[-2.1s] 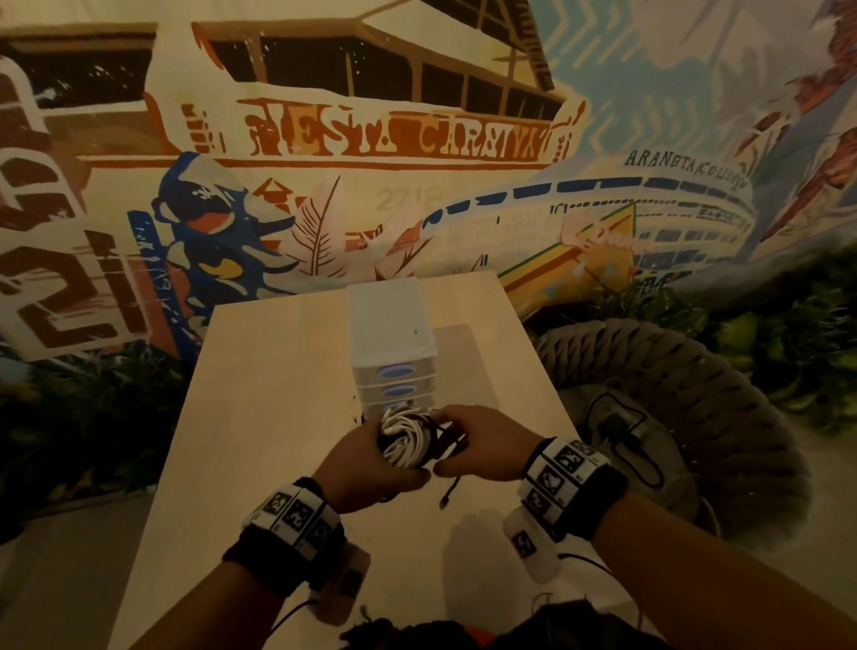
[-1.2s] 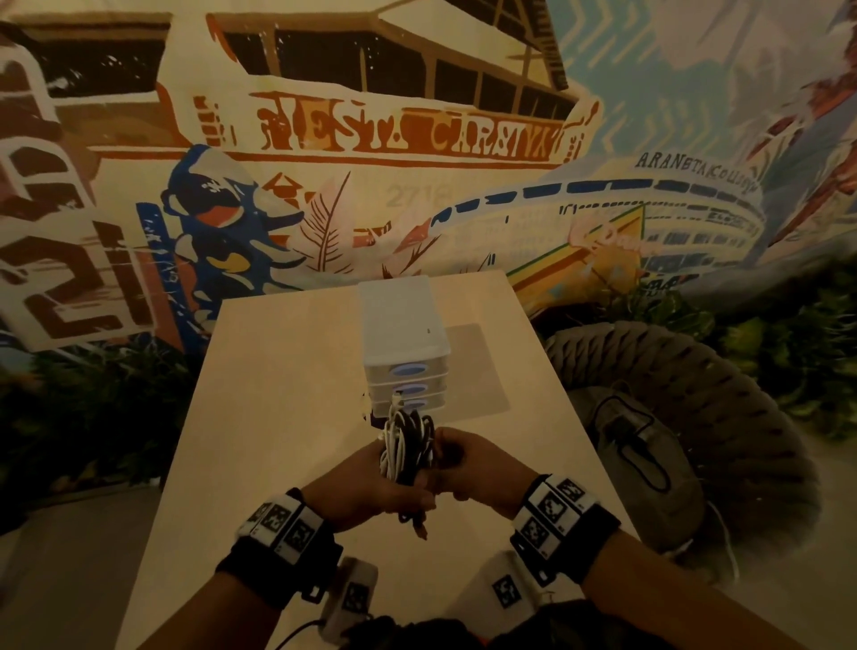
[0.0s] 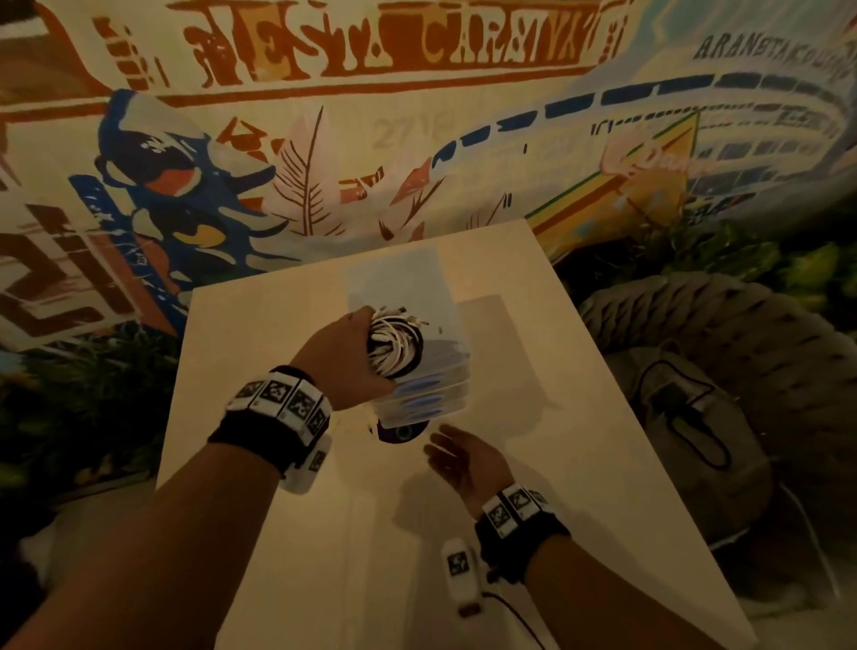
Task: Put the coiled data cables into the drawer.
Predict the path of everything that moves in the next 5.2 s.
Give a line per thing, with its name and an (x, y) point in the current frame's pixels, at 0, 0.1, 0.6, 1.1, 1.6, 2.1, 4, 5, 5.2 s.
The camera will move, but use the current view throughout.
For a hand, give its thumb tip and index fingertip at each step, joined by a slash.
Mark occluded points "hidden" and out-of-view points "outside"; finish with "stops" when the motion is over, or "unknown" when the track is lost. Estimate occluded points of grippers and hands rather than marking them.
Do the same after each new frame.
coiled black and white data cables: (394, 344) (397, 344) (400, 347) (400, 344) (402, 345) (444, 444) (447, 444) (432, 442) (432, 442)
clear plastic drawer with blue handle: (423, 406) (423, 406) (426, 405) (427, 434) (436, 460) (456, 462) (456, 466) (440, 453) (437, 453)
left hand: (395, 382)/(377, 323) (397, 381)/(379, 329) (402, 381)/(381, 331) (405, 379)/(376, 319) (405, 383)/(381, 327) (462, 485)/(432, 440) (459, 454)/(445, 412) (383, 342)/(376, 332) (381, 341)/(377, 327)
right hand: (449, 435)/(436, 434) (440, 429)/(428, 428) (431, 411)/(426, 399) (448, 459)/(436, 443) (459, 495)/(445, 484) (467, 494)/(449, 484) (465, 498)/(451, 494) (464, 482)/(450, 474) (457, 487)/(450, 506)

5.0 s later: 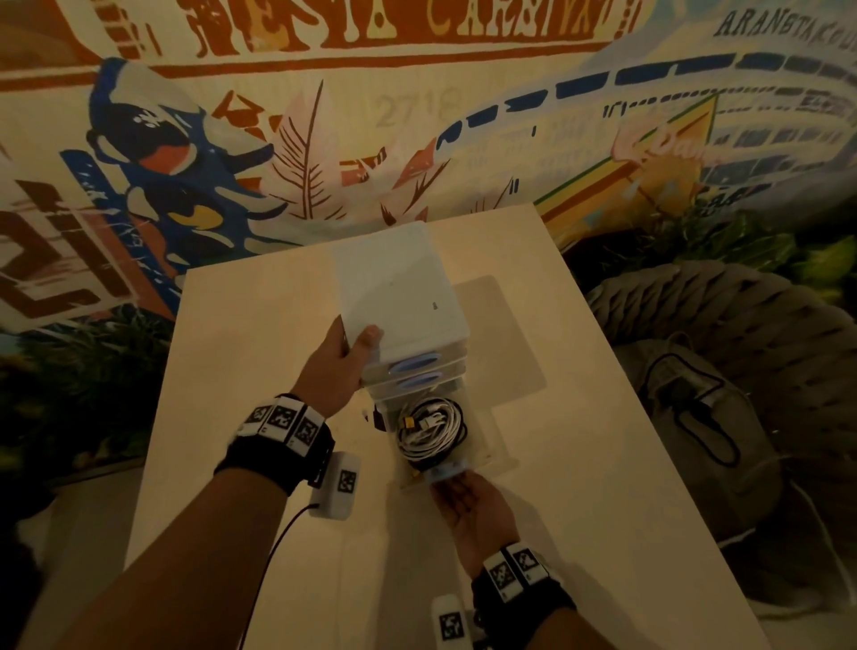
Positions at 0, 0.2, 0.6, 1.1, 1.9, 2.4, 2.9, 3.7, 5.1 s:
coiled black and white data cables: (431, 432) (431, 432) (428, 426) (424, 430) (399, 423) (399, 423) (399, 423) (405, 406) (413, 396)
clear plastic drawer with blue handle: (438, 444) (435, 443) (435, 443) (435, 443) (435, 443) (431, 433) (420, 418) (424, 410) (420, 403)
right hand: (463, 474)/(448, 465) (454, 479)/(447, 498) (398, 467)/(410, 419) (405, 477)/(409, 424) (468, 497)/(451, 508) (437, 463)/(432, 453) (439, 434)/(435, 440) (415, 435)/(406, 395) (440, 418)/(426, 410)

